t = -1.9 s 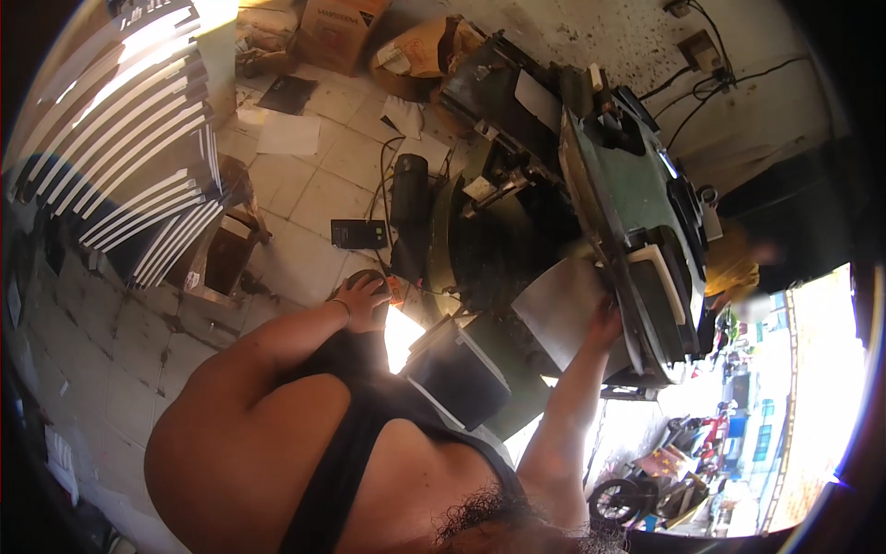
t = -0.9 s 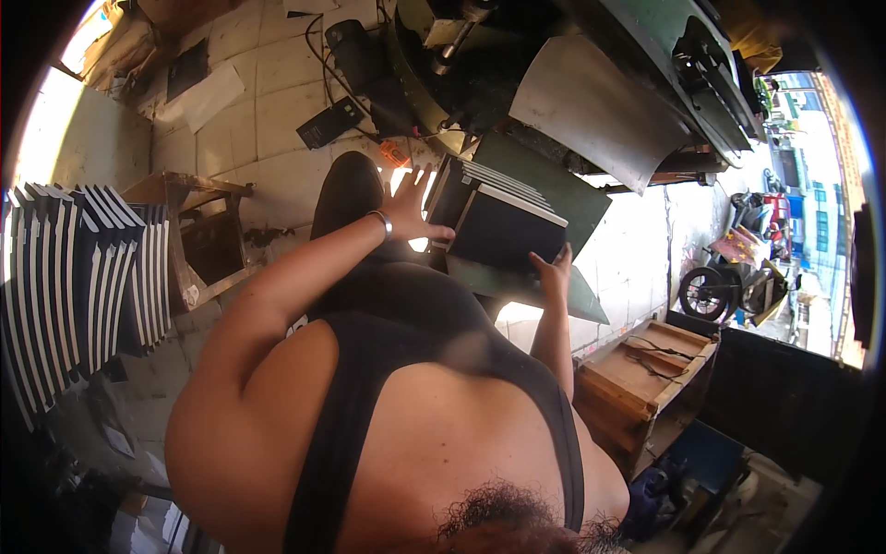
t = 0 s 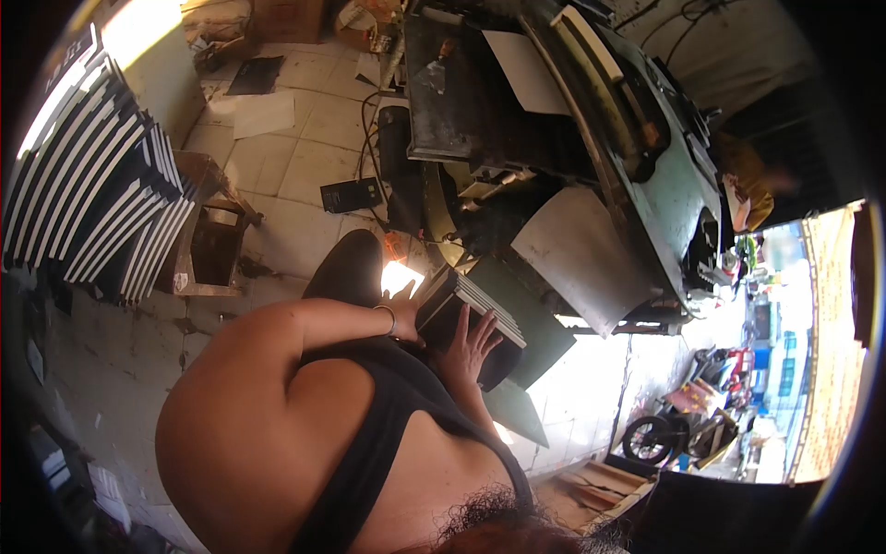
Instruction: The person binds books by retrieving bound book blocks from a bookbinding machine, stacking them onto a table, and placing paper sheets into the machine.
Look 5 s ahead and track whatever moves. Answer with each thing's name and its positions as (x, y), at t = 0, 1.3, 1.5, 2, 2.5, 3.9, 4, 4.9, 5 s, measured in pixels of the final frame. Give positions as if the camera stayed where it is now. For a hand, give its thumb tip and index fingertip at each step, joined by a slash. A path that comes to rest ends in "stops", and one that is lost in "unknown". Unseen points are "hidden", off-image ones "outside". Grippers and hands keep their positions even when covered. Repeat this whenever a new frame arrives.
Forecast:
dark-covered bound book: (588, 48) (588, 48) (588, 48) (588, 48) (657, 215) (474, 337) (474, 337) (452, 337) (452, 335)
left hand: (419, 348)/(426, 280) (388, 295)/(375, 250) unknown
right hand: (430, 349)/(470, 306) (582, 242)/(581, 232) (598, 207)/(594, 196) (625, 198)/(625, 187) (639, 227)/(639, 213) (487, 355)/(540, 353) (484, 353)/(538, 353) (476, 310)/(480, 310) (490, 323)/(497, 322)

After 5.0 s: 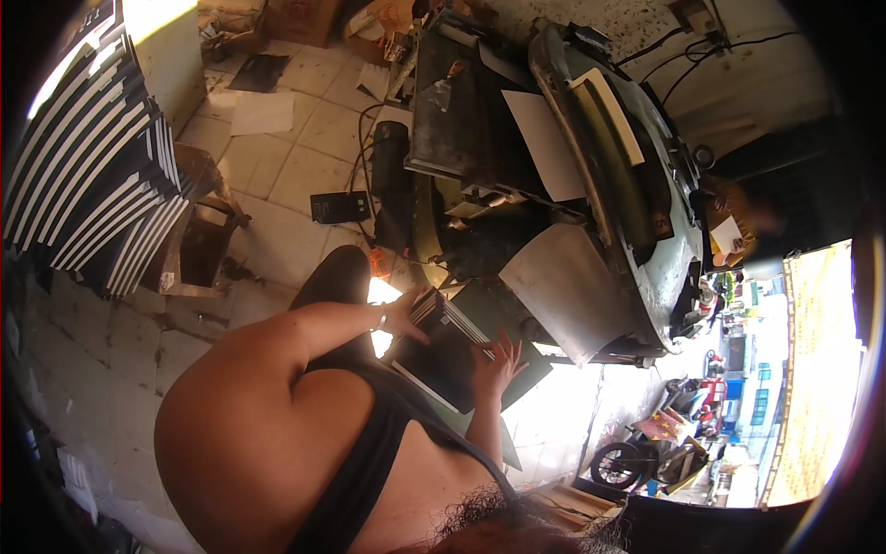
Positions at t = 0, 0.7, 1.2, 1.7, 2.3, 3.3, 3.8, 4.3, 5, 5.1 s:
stack of dark-covered books: (443, 348) (449, 351) (453, 328) (417, 289) hidden hidden hidden hidden hidden hidden
dark-covered bound book: (609, 118) (609, 118) (609, 118) (609, 118) (609, 118) (609, 118) (609, 118) (485, 376) (478, 364) (477, 368)
left hand: (426, 344)/(420, 283) (424, 353)/(423, 310) (434, 337)/(429, 299) (400, 285)/(376, 209) unknown
right hand: (474, 350)/(480, 349) (496, 347)/(500, 336) (490, 323)/(490, 312) (478, 280)/(473, 259) unknown

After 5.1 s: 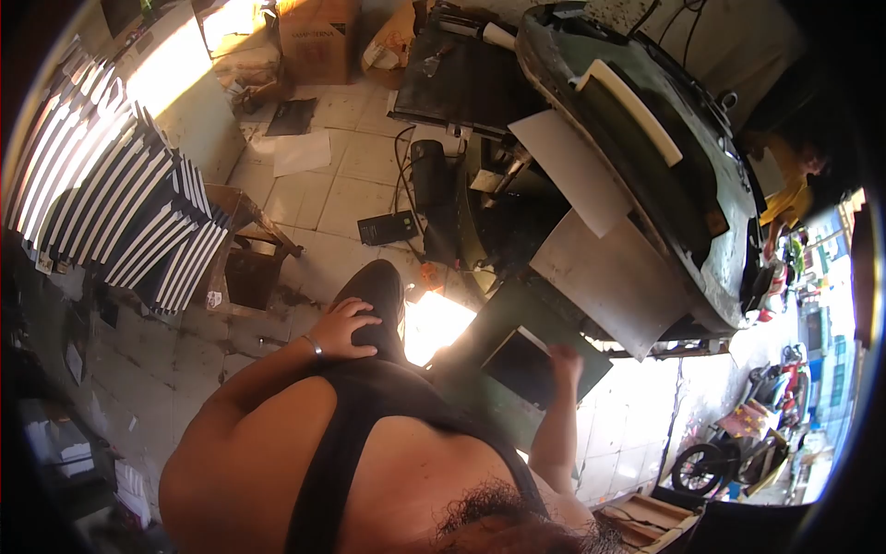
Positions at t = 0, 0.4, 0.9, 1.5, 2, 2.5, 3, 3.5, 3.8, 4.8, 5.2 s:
white paper sheet: hidden (500, 31) (500, 31) (500, 31) (519, 35) (506, 53) (500, 42) stops
left hand: (375, 352)/(380, 322) (378, 349)/(382, 320) (385, 345)/(390, 320) (461, 74)/(466, 60) (503, 29)/(513, 26) (490, 50)/(493, 52) (494, 35)/(498, 33) (492, 39)/(493, 41) (492, 38)/(488, 40) (499, 32)/(500, 32) (497, 28)/(491, 30)
right hand: (555, 346)/(557, 351) (669, 340)/(681, 366) (684, 330)/(676, 353) (627, 84)/(628, 52) (573, 62)/(589, 42) (563, 55)/(585, 46) (563, 54)/(587, 50) (563, 52)/(588, 42) (564, 53)/(588, 41) unknown

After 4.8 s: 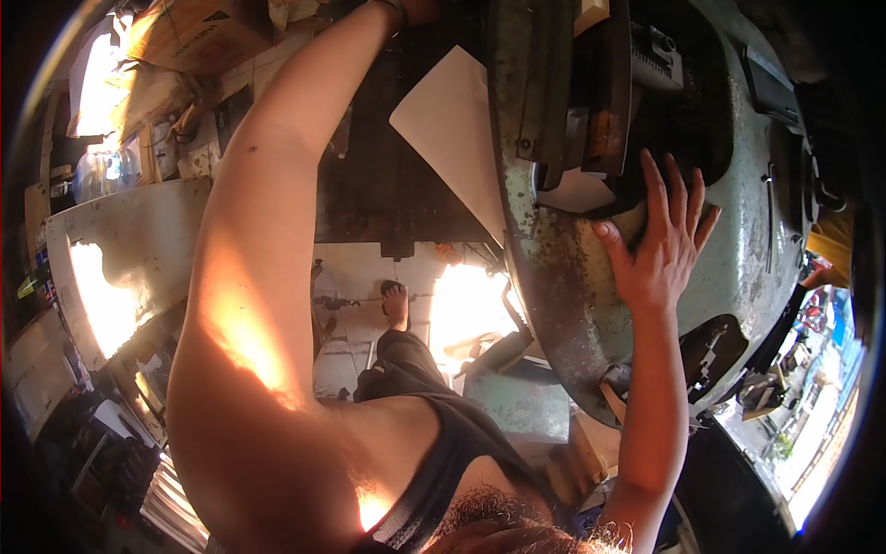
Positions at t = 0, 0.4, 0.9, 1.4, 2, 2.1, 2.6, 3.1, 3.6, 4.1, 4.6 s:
dark-covered bound book: (663, 366) (663, 366) (663, 366) (663, 366) (663, 366) (663, 366) (663, 366) (663, 366) (663, 366) (663, 366) (626, 438)
white paper sheet: hidden hidden (364, 221) (416, 162) (459, 48) (460, 51) (484, 104) stops
left hand: (448, 6)/outside (441, 10)/(429, 5) (342, 212)/(352, 184) (357, 146)/(359, 123) (493, 139)/(501, 88) (492, 130)/(497, 80) (452, 170)/(436, 111) (421, 317)/(410, 284) (398, 419)/(393, 400) (401, 407)/(396, 386) (398, 403)/(392, 382)

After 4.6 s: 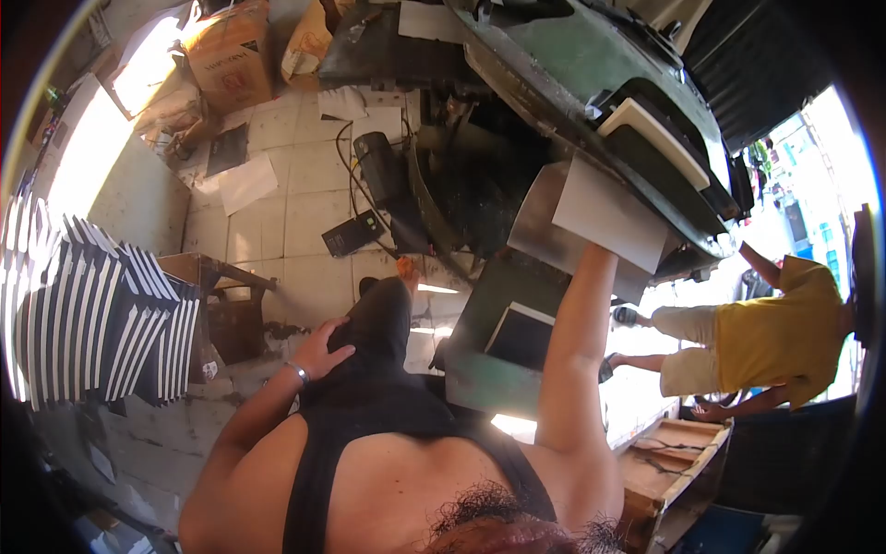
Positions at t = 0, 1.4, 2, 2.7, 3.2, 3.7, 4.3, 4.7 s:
dark-covered bound book: (648, 148) (530, 337) (525, 333) (494, 325) stops
dark-covered bound book: (500, 1) (500, 1) (500, 1) (500, 1) (500, 1) (500, 1) (652, 141) (611, 208)
white paper sheet: (431, 21) (431, 21) (431, 21) (431, 21) (431, 21) (579, 140) (611, 194) hidden
left hand: (352, 350)/(346, 319) (345, 344)/(339, 316) (352, 349)/(341, 319) (354, 352)/(343, 320) (367, 362)/(354, 313) (355, 357)/(343, 310) stops
right hand: (652, 193)/(639, 159) (539, 353)/(577, 346) (535, 352)/(567, 347) (522, 339)/(562, 333) (547, 204)/(555, 194) (589, 133)/(579, 121) (617, 158)/(596, 128) (607, 231)/(597, 220)

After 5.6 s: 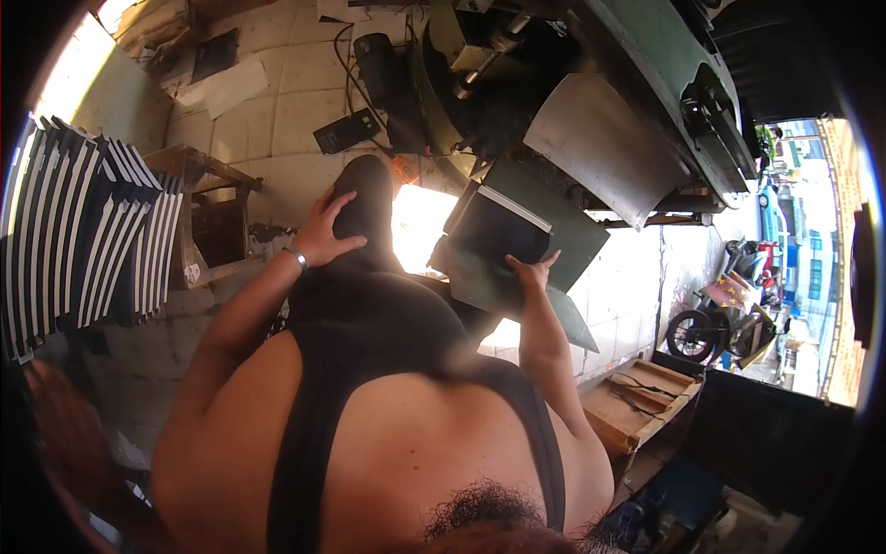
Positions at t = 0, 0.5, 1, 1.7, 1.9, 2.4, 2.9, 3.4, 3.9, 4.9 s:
dark-covered bound book: hidden hidden outside outside outside outside outside (673, 79) (562, 164) (514, 232)
right hand: (509, 258)/(562, 254) (507, 261)/(562, 251) (540, 229)/(575, 235) (585, 57)/(580, 46) (598, 45)/(590, 35) (617, 56)/(608, 38) (646, 87)/(639, 68) (667, 118)/(660, 97) (584, 178)/(593, 163) (520, 215)/(536, 205)

